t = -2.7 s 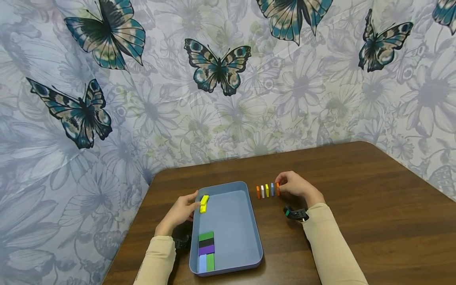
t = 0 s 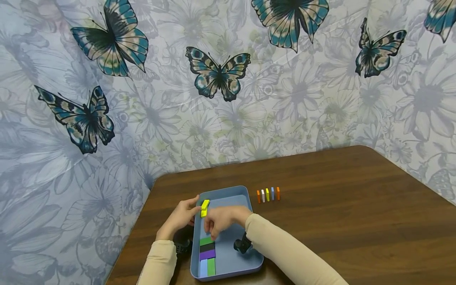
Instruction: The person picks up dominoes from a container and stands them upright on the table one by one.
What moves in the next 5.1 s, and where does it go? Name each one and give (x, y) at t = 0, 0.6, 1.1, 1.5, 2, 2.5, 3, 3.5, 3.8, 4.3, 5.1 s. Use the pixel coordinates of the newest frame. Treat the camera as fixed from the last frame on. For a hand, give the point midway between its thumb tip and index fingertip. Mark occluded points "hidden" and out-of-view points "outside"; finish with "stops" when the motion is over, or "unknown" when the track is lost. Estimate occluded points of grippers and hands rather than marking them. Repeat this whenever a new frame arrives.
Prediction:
dark green domino: (207, 241) (207, 241) (207, 239) (206, 239) (206, 238) (206, 234) (207, 225) (209, 218) (215, 213) (224, 204) (237, 192)
right hand: (209, 239) (209, 242) (210, 242) (210, 242) (211, 242) (212, 236) (211, 226) (215, 219) (220, 214) (228, 205) (240, 192)

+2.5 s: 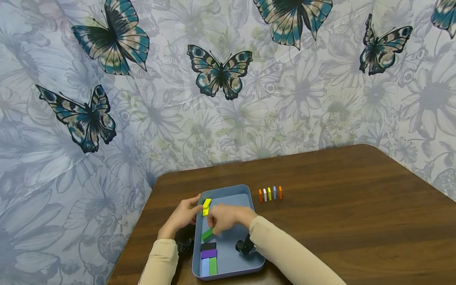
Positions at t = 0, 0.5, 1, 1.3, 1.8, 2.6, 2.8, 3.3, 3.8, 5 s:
dark green domino: (208, 234) (209, 224) (211, 217) (217, 213) (225, 204) (239, 192) (243, 190) (253, 182) (266, 178) (284, 178)
right hand: (213, 235) (213, 225) (216, 218) (221, 214) (230, 205) (242, 191) (245, 188) (255, 180) (268, 175) (284, 174)

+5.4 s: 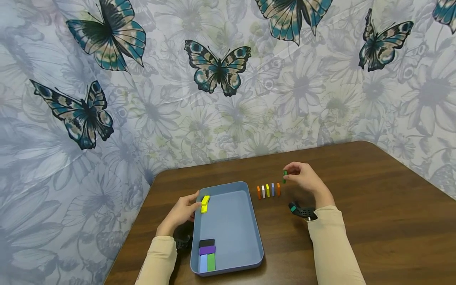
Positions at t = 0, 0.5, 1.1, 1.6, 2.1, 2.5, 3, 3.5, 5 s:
dark green domino: (285, 177) (284, 185) (285, 188) stops
right hand: (284, 175) (284, 183) (284, 187) (284, 182) (251, 178) (221, 192) (209, 200) (208, 204) (212, 210)

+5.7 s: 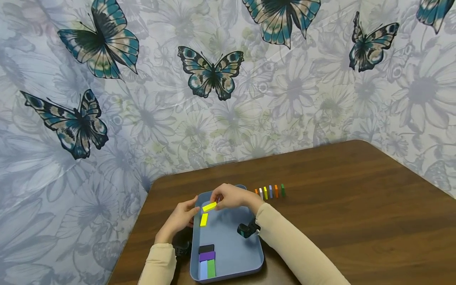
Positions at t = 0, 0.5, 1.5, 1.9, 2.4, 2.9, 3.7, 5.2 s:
yellow domino: (209, 207) (222, 199) (244, 192) (254, 198) (260, 204) stops
right hand: (212, 210) (223, 201) (243, 190) (255, 196) (261, 203) (264, 208) (252, 193) (201, 217)

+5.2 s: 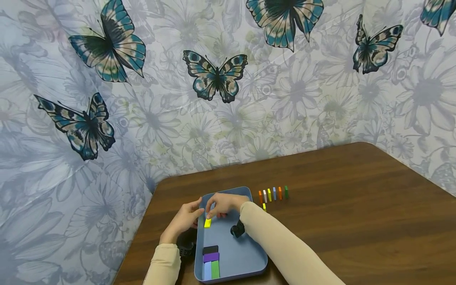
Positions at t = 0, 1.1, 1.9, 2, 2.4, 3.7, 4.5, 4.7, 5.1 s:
yellow domino: (208, 222) (209, 228) (210, 230) (210, 228) (212, 221) (240, 197) (260, 190) (266, 191) (269, 195)
right hand: (205, 218) (210, 228) (214, 230) (214, 229) (215, 222) (244, 197) (263, 190) (266, 189) (269, 195)

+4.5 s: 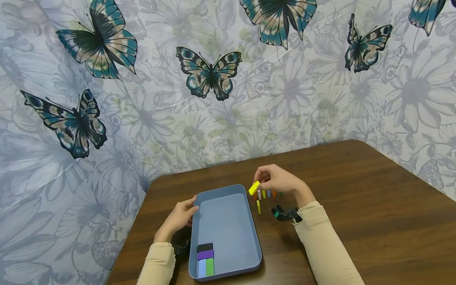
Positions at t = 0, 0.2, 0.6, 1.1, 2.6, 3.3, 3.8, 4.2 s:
yellow domino: (254, 188) (260, 189) (263, 193) (264, 202) hidden (264, 206) stops
right hand: (257, 187) (260, 187) (263, 192) (264, 201) (216, 212) (203, 246) (204, 250) (206, 250)

